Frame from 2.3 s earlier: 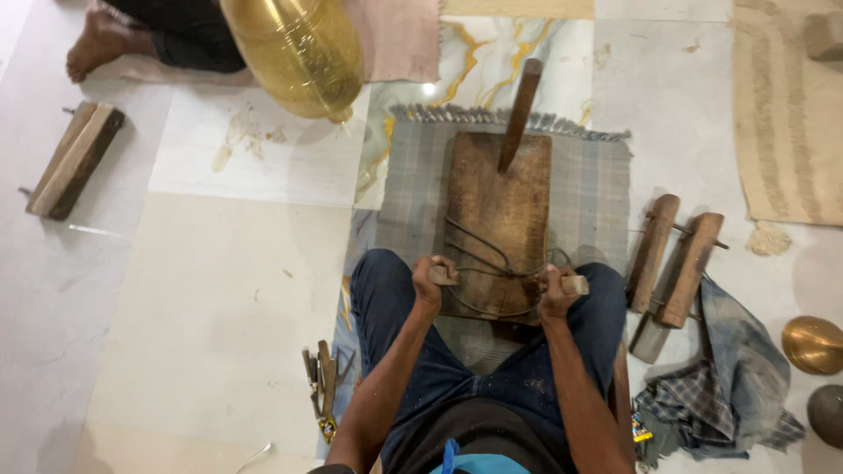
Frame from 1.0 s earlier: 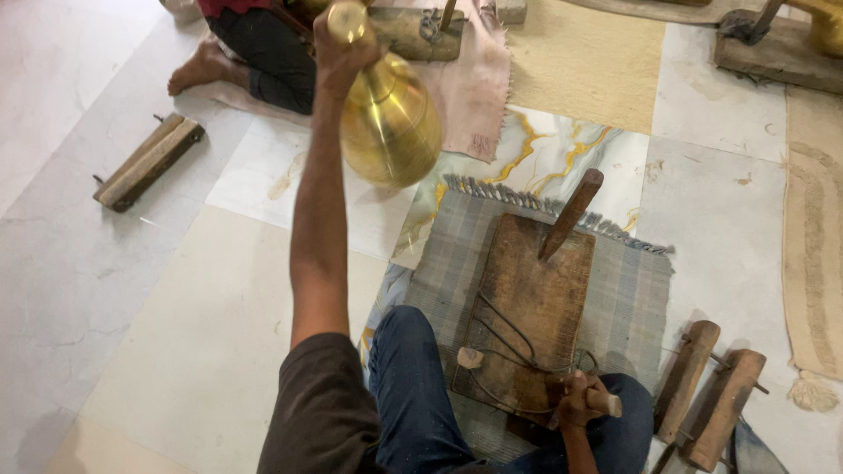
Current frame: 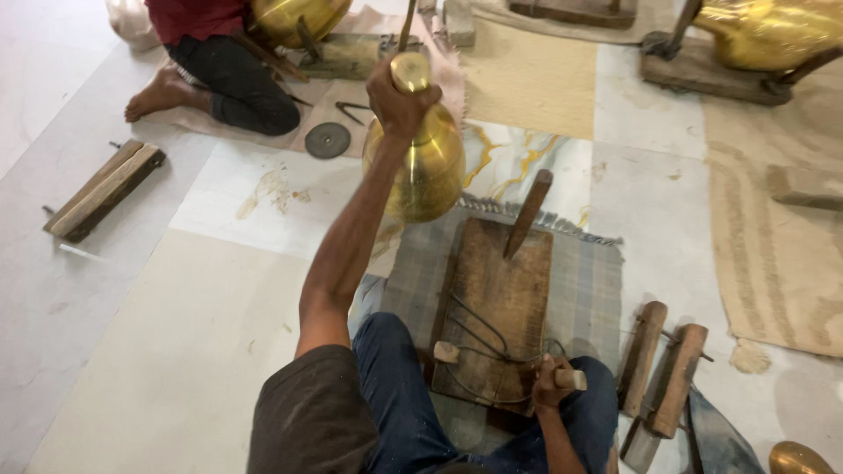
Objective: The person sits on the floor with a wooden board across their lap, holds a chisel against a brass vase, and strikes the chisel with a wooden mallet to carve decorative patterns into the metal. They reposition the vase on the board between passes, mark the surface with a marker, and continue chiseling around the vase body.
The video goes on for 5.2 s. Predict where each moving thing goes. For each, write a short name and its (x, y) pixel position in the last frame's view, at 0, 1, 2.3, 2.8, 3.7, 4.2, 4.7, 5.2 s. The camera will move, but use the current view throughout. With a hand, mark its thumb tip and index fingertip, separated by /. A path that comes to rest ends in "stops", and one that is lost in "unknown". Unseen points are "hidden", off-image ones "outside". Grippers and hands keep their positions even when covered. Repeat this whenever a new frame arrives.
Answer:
large engraved brass vase: (415, 158) (515, 345) (516, 329) (506, 344) stops
left hand: (437, 83)/(416, 66) outside outside (409, 339)/(417, 339) (433, 342)/(439, 354) (404, 328)/(430, 315) (430, 329)/(444, 339) (438, 335)/(454, 348)
right hand: (550, 340)/(550, 362) (520, 443)/(500, 431) (480, 441)/(460, 434) (516, 421)/(513, 388) (525, 367)/(529, 348) (510, 358)/(519, 335) (634, 336)/(608, 308) (538, 155)/(529, 163)

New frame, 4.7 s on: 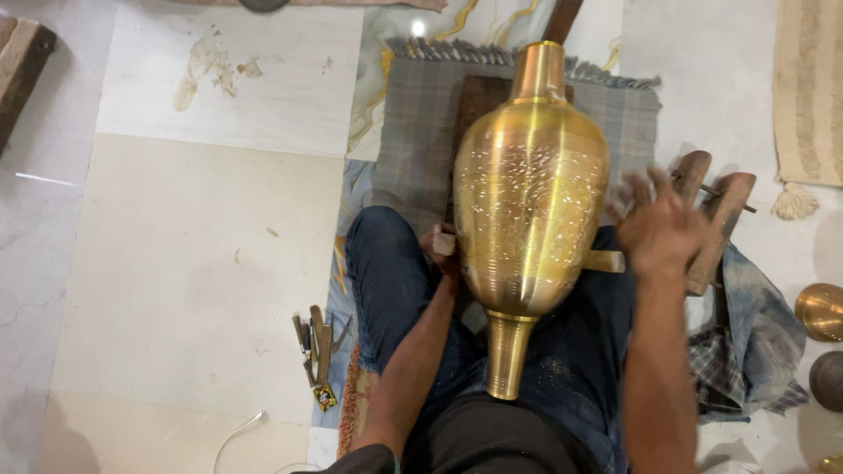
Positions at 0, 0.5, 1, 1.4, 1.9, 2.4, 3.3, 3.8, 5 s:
wooden board stand with pegs: (507, 191) (495, 177) (495, 203) (509, 216) (512, 222) (519, 229) stops
wooden mallet stick: (634, 365) (634, 365) (634, 365) (634, 365) (634, 365) (634, 365) (628, 336) (628, 341) (630, 313)
left hand: (434, 215)/(451, 225) (444, 221)/(463, 233) (436, 234)/(445, 241) (425, 234)/(443, 239) (412, 231)/(415, 246) (400, 233)/(404, 246) (405, 260)/(407, 276) (386, 278)/(383, 252) (304, 329)/(294, 323)
right hand: (679, 194)/(644, 166) outside outside (571, 33)/(569, 30) (593, 259)/(565, 226) (568, 268)/(555, 250) (603, 311)/(614, 298) (606, 334)/(635, 307) (601, 310)/(603, 307)

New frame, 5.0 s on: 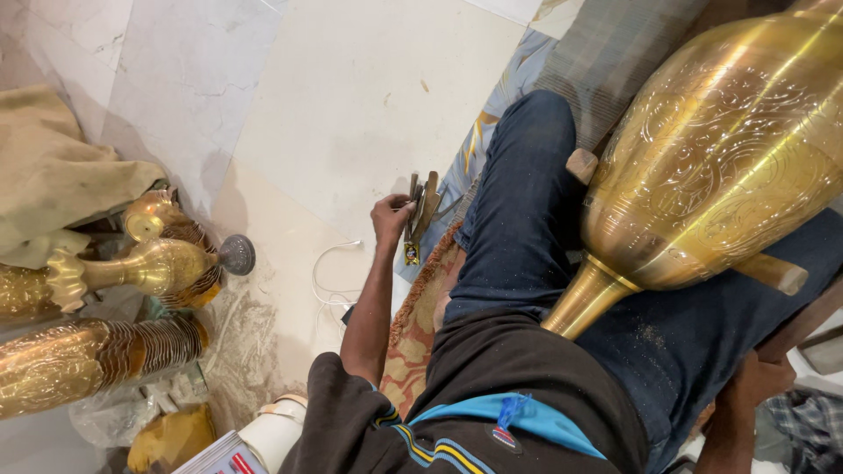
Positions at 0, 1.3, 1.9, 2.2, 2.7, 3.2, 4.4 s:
dark-handled chisel: (415, 200) (646, 151) (723, 129) (747, 156) (790, 263) (789, 282) (755, 296)
wooden mallet stick: (785, 340) (793, 340) (807, 342) (807, 342) (795, 338) (782, 362) outside
left hand: (414, 197)/(408, 189) (632, 186)/(638, 136) (702, 168)/(711, 109) (708, 190)/(733, 136) (714, 287)/(779, 242) (696, 280)/(770, 260) (632, 278)/(717, 265)
right hand: (742, 322)/(747, 321) (725, 363)/(759, 346) (534, 297)/(541, 291) (538, 306)/(544, 289) (749, 351)/(795, 356) (713, 357)/(733, 339) (702, 401)/(722, 391)

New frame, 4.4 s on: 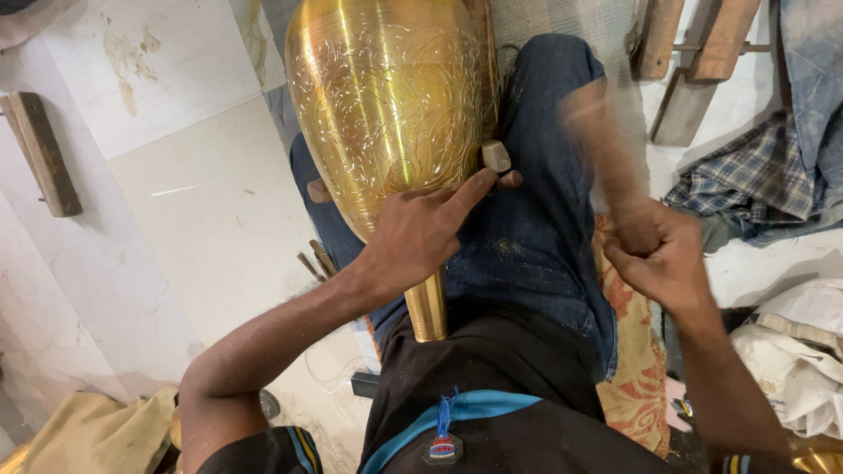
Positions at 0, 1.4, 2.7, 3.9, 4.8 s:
dark-handled chisel: (498, 183) (482, 187) stops
wooden mallet stick: (611, 169) (556, 188) (529, 174) (617, 124) (599, 145)
left hand: (447, 223)/(486, 164) (443, 227)/(480, 166) (437, 227)/(469, 170) stops
right hand: (609, 248)/(616, 228) (596, 229)/(604, 212) (575, 215)/(581, 201) (563, 211)/(570, 195) (557, 208)/(568, 199)

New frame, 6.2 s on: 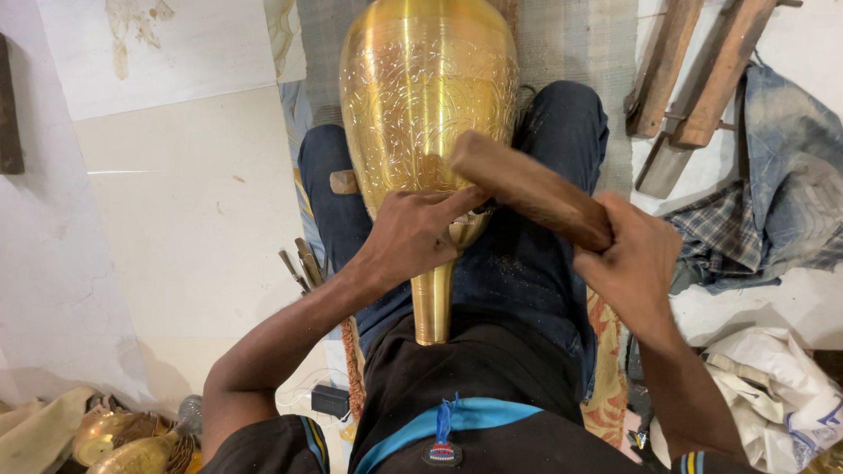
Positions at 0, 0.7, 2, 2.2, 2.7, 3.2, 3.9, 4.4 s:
dark-handled chisel: (482, 208) (492, 200) (487, 196) (491, 195) (479, 200) (474, 194) (473, 193) (465, 190)
wooden mallet stick: (532, 191) (558, 174) (619, 151) (590, 160) (538, 172) (571, 158) (542, 155) (529, 158)
left hand: (443, 234)/(490, 183) (450, 231)/(490, 181) (446, 227)/(484, 175) (446, 218)/(491, 175) (446, 215)/(486, 179) (437, 213)/(474, 172) (435, 209)/(470, 175) (430, 208)/(461, 174)
right hand: (573, 234)/(582, 221) (564, 227)/(577, 212) (565, 217)/(576, 204) (569, 217)/(582, 199) (576, 223)/(585, 199) (568, 211)/(576, 198) (566, 211)/(574, 187) (552, 212)/(561, 187)

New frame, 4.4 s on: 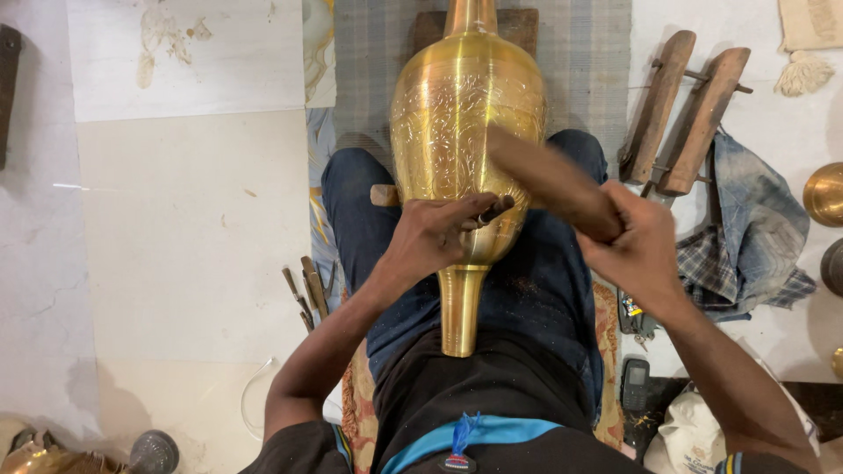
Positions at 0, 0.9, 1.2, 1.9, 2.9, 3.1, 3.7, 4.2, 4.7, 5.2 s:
dark-handled chisel: (493, 211) (488, 203) (491, 200) (492, 203) (483, 204) (486, 204) (479, 205) (479, 208) (459, 198) (455, 197)
wooden mallet stick: (555, 184) (535, 184) (557, 161) (542, 175) (544, 185) (554, 166) (585, 148) (535, 186) (542, 186) (575, 153)
left hand: (456, 226)/(493, 195) (457, 215)/(486, 185) (459, 216)/(487, 184) (469, 212)/(491, 188) (459, 218)/(478, 189) (453, 217)/(483, 190) (453, 216)/(473, 188) (453, 218)/(477, 188) (448, 203)/(456, 175) (458, 209)/(461, 183)
right hand: (574, 233)/(582, 212) (579, 230)/(585, 204) (571, 217)/(580, 200) (582, 222)/(587, 196) (599, 224)/(602, 194) (599, 219)/(602, 190) (589, 215)/(596, 186) (605, 223)/(610, 193) (596, 231)/(610, 206) (547, 274)/(546, 228)

